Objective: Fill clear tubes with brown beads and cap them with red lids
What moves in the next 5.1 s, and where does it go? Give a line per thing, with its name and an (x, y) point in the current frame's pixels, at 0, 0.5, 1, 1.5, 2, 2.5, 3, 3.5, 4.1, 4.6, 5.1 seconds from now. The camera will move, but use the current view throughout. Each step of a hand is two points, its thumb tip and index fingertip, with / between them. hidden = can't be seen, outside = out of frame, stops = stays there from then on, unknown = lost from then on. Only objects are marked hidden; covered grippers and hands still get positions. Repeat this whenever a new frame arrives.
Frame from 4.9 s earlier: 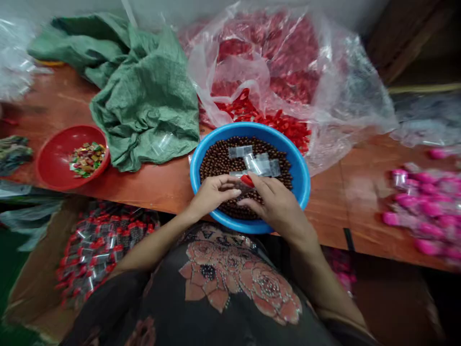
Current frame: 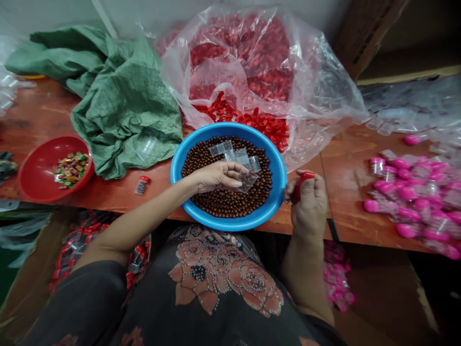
clear plastic tube: (247, 181) (225, 178) (220, 189) (221, 189) (221, 191) (225, 191) (220, 188) (220, 187) (216, 188) (223, 191) (215, 198)
red flip lid: (303, 182) (262, 165) (222, 175) (248, 170) (242, 171) (239, 171) (219, 180) (220, 178) (216, 179) (219, 178) (217, 182)
left hand: (242, 187)/(248, 174) (224, 184)/(232, 173) (220, 196)/(231, 187) (219, 196)/(230, 184) (219, 198)/(230, 185) (223, 199)/(232, 185) (224, 194)/(232, 188) (227, 194)/(234, 188) (225, 193)/(228, 182) (220, 180)/(230, 184) (218, 169)/(236, 177)
right hand: (306, 178)/(296, 171) (268, 164)/(279, 149) (231, 184)/(220, 177) (251, 177)/(255, 158) (245, 177)/(246, 162) (241, 179)/(237, 170) (227, 191)/(224, 175) (233, 185)/(230, 174) (220, 199)/(220, 174) (220, 199)/(223, 175) (215, 207)/(225, 175)

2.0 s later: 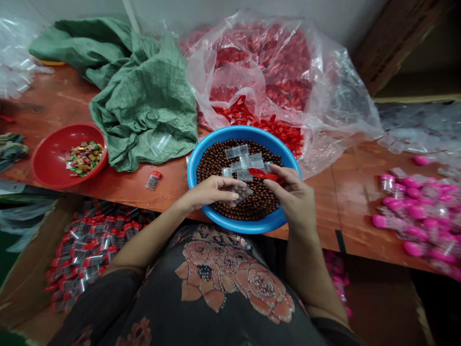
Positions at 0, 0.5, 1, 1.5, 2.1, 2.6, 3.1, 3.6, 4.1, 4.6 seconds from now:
clear plastic tube: (241, 192) (245, 193) (239, 190) (239, 189) (236, 189) (242, 193) (233, 198) (219, 187) (226, 183) (236, 184)
red flip lid: (263, 174) (260, 174) (240, 181) (241, 179) (236, 180) (239, 179) (236, 183) (223, 171) (227, 163) (240, 165)
left hand: (241, 199)/(249, 187) (244, 200)/(252, 188) (243, 196)/(251, 191) (247, 195)/(254, 190) (246, 195)/(248, 184) (242, 181)/(250, 186) (238, 170)/(255, 179) (219, 154)/(241, 162) (218, 145)/(245, 152) (232, 146)/(256, 155)
right hand: (265, 181)/(268, 166) (262, 182)/(258, 173) (246, 193)/(246, 177) (255, 188)/(252, 176) (237, 200)/(244, 175) (237, 201)/(246, 177) (233, 208)/(248, 176) (250, 196)/(248, 197) (248, 191)/(246, 191) (255, 166)/(250, 157)

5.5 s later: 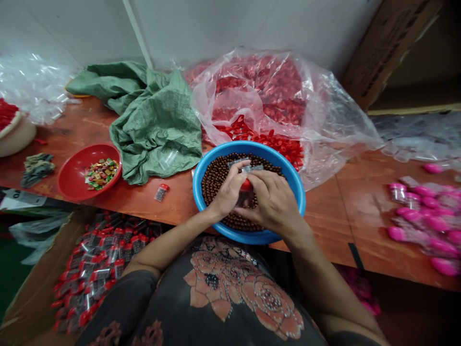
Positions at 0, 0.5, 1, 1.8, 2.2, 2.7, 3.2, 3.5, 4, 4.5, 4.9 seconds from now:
clear plastic tube: (245, 197) (219, 201) (196, 194) (169, 186) stops
red flip lid: (246, 184) (220, 187) (200, 184) (176, 181) stops
clear plastic tube: hidden (233, 186) (233, 186) (240, 184) (240, 181) (234, 203) (258, 207) (262, 205) (255, 196) (251, 194) (249, 195)
red flip lid: hidden hidden hidden hidden (326, 190) (339, 202) (324, 210) (314, 208) (280, 191) (257, 185) (254, 189)
left hand: (245, 173)/(252, 162) (220, 172)/(229, 173) unknown

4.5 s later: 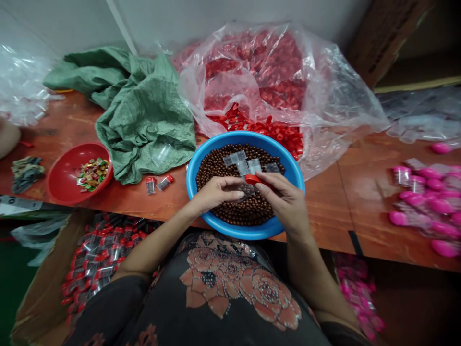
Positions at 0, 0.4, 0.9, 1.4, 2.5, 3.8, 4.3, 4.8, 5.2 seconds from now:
clear plastic tube: (246, 189) (244, 190) (245, 190) (240, 196) (240, 198) hidden (169, 188) stops
red flip lid: (252, 179) (250, 183) (253, 183) (244, 183) (244, 188) hidden (176, 183) stops
clear plastic tube: hidden hidden hidden hidden hidden hidden (247, 182) (232, 190) (254, 192)
left hand: (247, 197)/(251, 184) (242, 195)/(248, 182) (247, 195)/(251, 183) (240, 176)/(250, 186) (242, 184)/(249, 182) (171, 177)/(172, 179) (246, 185)/(247, 182) (231, 191)/(234, 189) (252, 194)/(253, 191)
right hand: (258, 185)/(255, 173) (256, 193)/(254, 181) (259, 191)/(257, 181) (234, 204)/(243, 177) (233, 211)/(240, 181) (308, 158)/(303, 155) unknown

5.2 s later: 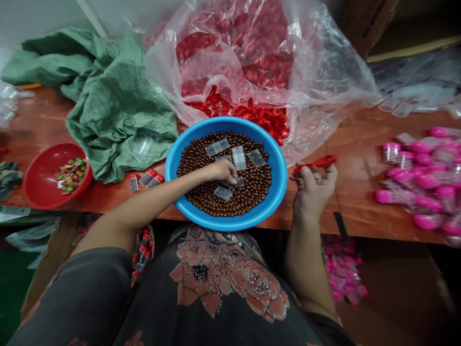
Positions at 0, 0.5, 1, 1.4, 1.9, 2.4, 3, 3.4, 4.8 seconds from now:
clear plastic tube: (238, 182) (242, 181) (231, 179) (227, 190) (222, 191) (224, 194) (217, 190) (215, 188) (211, 201)
red flip lid: (316, 164) (318, 177) (255, 176) (237, 172) (221, 179) (239, 179) (220, 186) (222, 182) (215, 189)
left hand: (236, 184)/(237, 181) (237, 184)/(240, 178) (230, 184)/(239, 171) (227, 193)/(237, 184) (225, 194)/(233, 187) (224, 198)/(231, 188) (218, 194)/(225, 182) (218, 188)/(224, 178) (214, 173)/(226, 171)
right hand: (303, 168)/(320, 162) (305, 175)/(317, 172) (260, 166)/(261, 157) (244, 175)/(247, 149) (229, 186)/(226, 167) (239, 185)/(244, 162) (236, 194)/(225, 183) (216, 202)/(221, 175) (207, 211)/(210, 178)

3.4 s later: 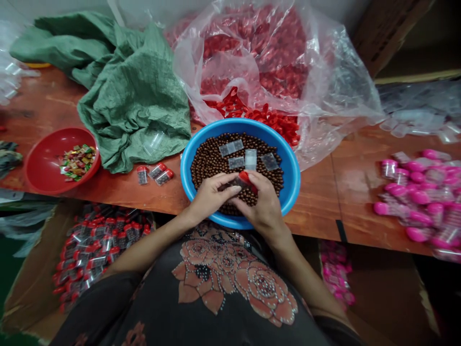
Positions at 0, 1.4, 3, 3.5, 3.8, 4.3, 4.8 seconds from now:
clear plastic tube: (238, 185) (232, 197) hidden hidden hidden hidden (160, 190)
red flip lid: (246, 179) (236, 185) hidden hidden hidden hidden (169, 187)
clear plastic tube: hidden hidden (227, 187) (245, 190) (253, 190) (261, 188) (257, 181)
red flip lid: hidden hidden hidden (306, 162) (307, 170) (319, 176) (312, 165)
left hand: (240, 185)/(244, 176) (236, 170)/(244, 170) (228, 187)/(231, 184) (244, 191)/(247, 188) (249, 194)/(253, 189) (256, 193)/(259, 186) (253, 186)/(265, 176)
right hand: (234, 199)/(247, 172) (223, 208)/(232, 175) (289, 144)/(292, 137) (310, 161)/(314, 158) (310, 177)/(314, 171) (320, 183)/(326, 177) (313, 176)/(311, 164)

